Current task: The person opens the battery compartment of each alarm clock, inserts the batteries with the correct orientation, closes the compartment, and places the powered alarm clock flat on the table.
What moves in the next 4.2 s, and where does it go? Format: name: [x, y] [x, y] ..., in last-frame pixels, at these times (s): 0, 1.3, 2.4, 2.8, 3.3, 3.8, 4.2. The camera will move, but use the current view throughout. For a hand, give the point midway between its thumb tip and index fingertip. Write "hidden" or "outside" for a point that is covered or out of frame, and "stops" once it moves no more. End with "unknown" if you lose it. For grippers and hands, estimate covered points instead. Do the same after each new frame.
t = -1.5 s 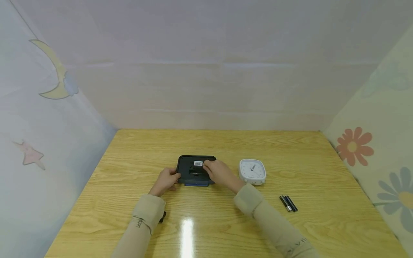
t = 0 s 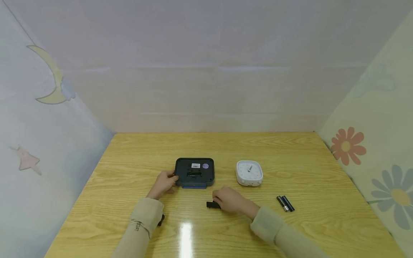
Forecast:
right hand: [218, 202] [220, 206] [241, 203] [252, 202] [268, 200] [282, 199] [286, 202]

